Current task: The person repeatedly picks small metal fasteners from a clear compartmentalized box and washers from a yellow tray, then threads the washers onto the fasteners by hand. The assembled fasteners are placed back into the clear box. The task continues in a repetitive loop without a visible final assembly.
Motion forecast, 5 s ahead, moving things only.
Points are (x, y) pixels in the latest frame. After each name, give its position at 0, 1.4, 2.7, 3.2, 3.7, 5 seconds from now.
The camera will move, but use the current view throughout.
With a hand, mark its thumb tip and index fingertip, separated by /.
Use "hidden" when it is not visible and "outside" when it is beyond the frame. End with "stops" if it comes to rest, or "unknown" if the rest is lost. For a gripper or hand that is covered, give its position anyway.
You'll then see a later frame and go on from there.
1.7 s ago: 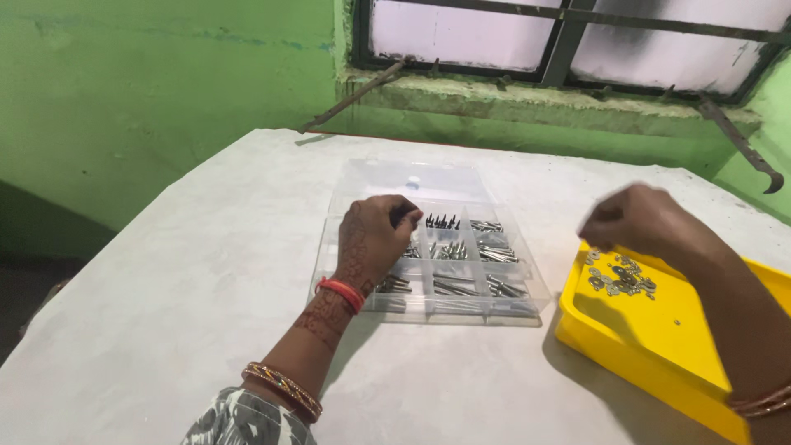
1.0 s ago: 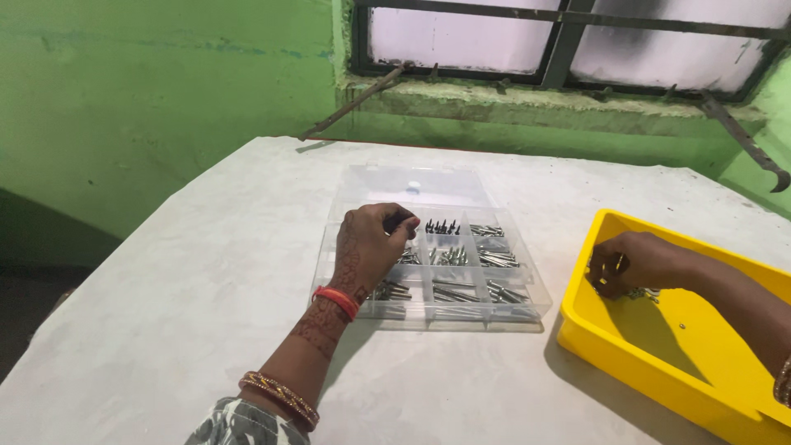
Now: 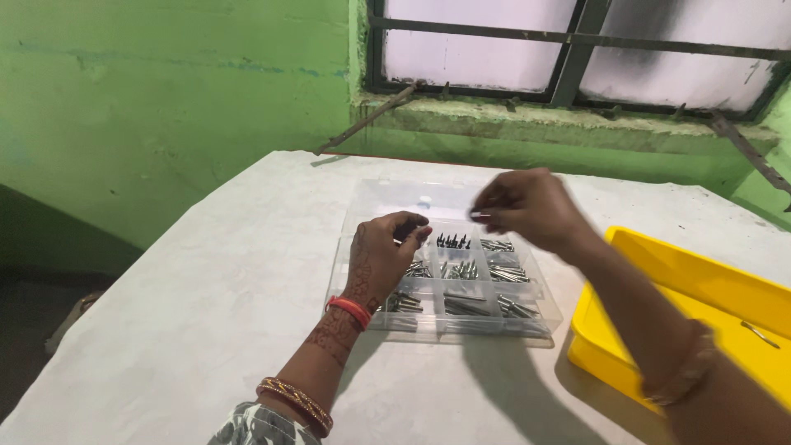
dark metal washer: (475, 214) (422, 225) (418, 230) (423, 224) stops
right hand: (484, 215)/(482, 209) (427, 229)/(425, 222) stops

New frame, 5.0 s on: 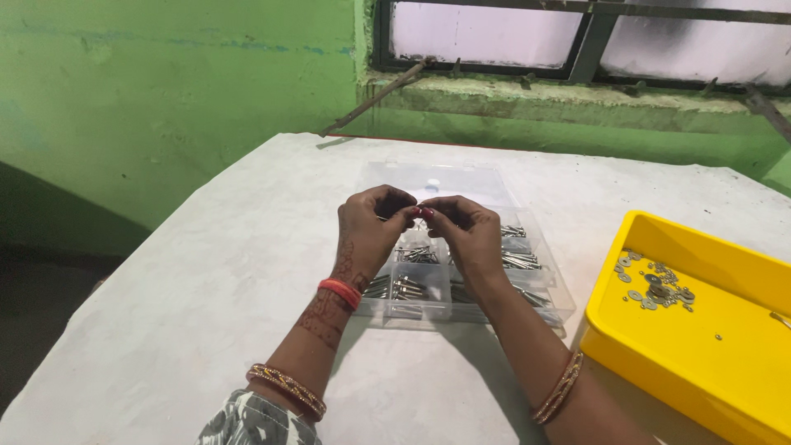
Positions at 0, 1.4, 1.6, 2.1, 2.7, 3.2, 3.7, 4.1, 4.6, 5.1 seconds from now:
dark metal washer: (419, 208) (418, 211) (419, 211) (416, 210) (376, 213) (380, 231) hidden hidden hidden hidden
dark metal washer: hidden hidden hidden hidden hidden hidden hidden hidden (647, 291) (492, 198)
left hand: (412, 208)/(413, 206) (410, 211)/(412, 208) (413, 212)/(413, 208) (410, 210)/(413, 207) (371, 211)/(370, 210) (367, 220)/(373, 216) (369, 218)/(378, 215) (391, 205)/(396, 199) (397, 210)/(401, 206) (413, 203)/(415, 198)
right hand: (425, 213)/(423, 207) (423, 212)/(421, 208) (426, 211)/(424, 205) (426, 213)/(424, 208) (435, 207)/(427, 201) (431, 205)/(424, 198) (439, 180)/(436, 172) (594, 217)/(596, 218) (648, 295)/(660, 287) (505, 200)/(502, 191)

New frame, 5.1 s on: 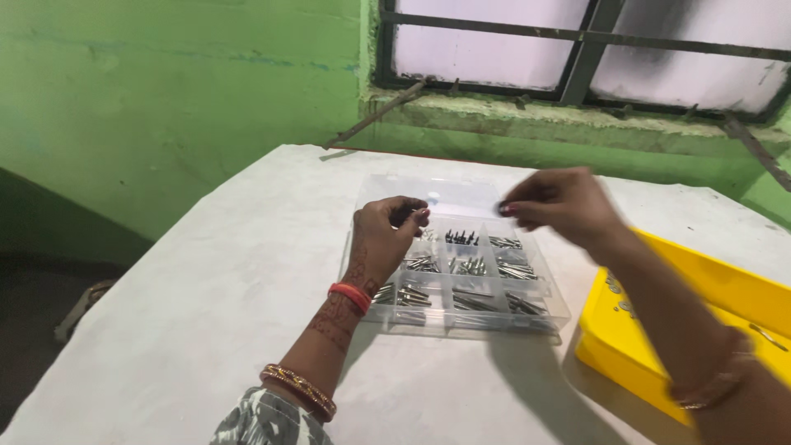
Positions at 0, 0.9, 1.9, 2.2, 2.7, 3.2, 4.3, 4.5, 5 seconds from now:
dark metal washer: (501, 208) (432, 213) (431, 215) (430, 216) (437, 214) (430, 217) (436, 213) (429, 218) (385, 218)
left hand: (427, 210)/(428, 205) (423, 214)/(423, 216) (425, 215)/(426, 213) (425, 215)/(425, 214) (426, 214)/(429, 212) (423, 216)/(425, 214) (428, 213)/(429, 211) (425, 216)/(425, 213) (378, 216)/(379, 216)
right hand: (513, 209)/(510, 201) (437, 216)/(436, 208) (436, 217)/(436, 212) (438, 219)/(437, 213) (437, 210)/(437, 207) (440, 219)/(437, 213) (438, 213)/(438, 207) (437, 220)/(436, 213) (442, 210)/(441, 202)

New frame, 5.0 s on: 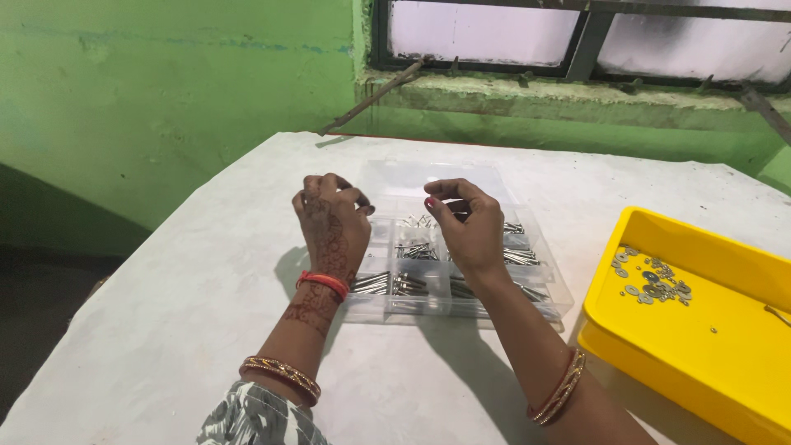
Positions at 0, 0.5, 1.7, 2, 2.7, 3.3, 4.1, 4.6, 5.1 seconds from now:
dark metal washer: hidden hidden hidden hidden (642, 290) (556, 189) (415, 201) (376, 186) (318, 229)
left hand: (363, 209)/(364, 208) (353, 218)/(351, 214) (384, 204)/(349, 224) (390, 205)/(368, 207) (429, 218)/(418, 221) (427, 209)/(420, 204) (406, 202)/(412, 204) (369, 186)/(371, 188) (317, 226)/(309, 233)
right hand: (427, 201)/(426, 192) (427, 201)/(424, 194) (422, 202)/(418, 193) (457, 195)/(453, 185) (638, 294)/(644, 286) (559, 193)/(557, 184) (434, 200)/(425, 197) (446, 195)/(437, 192) (447, 195)/(439, 192)

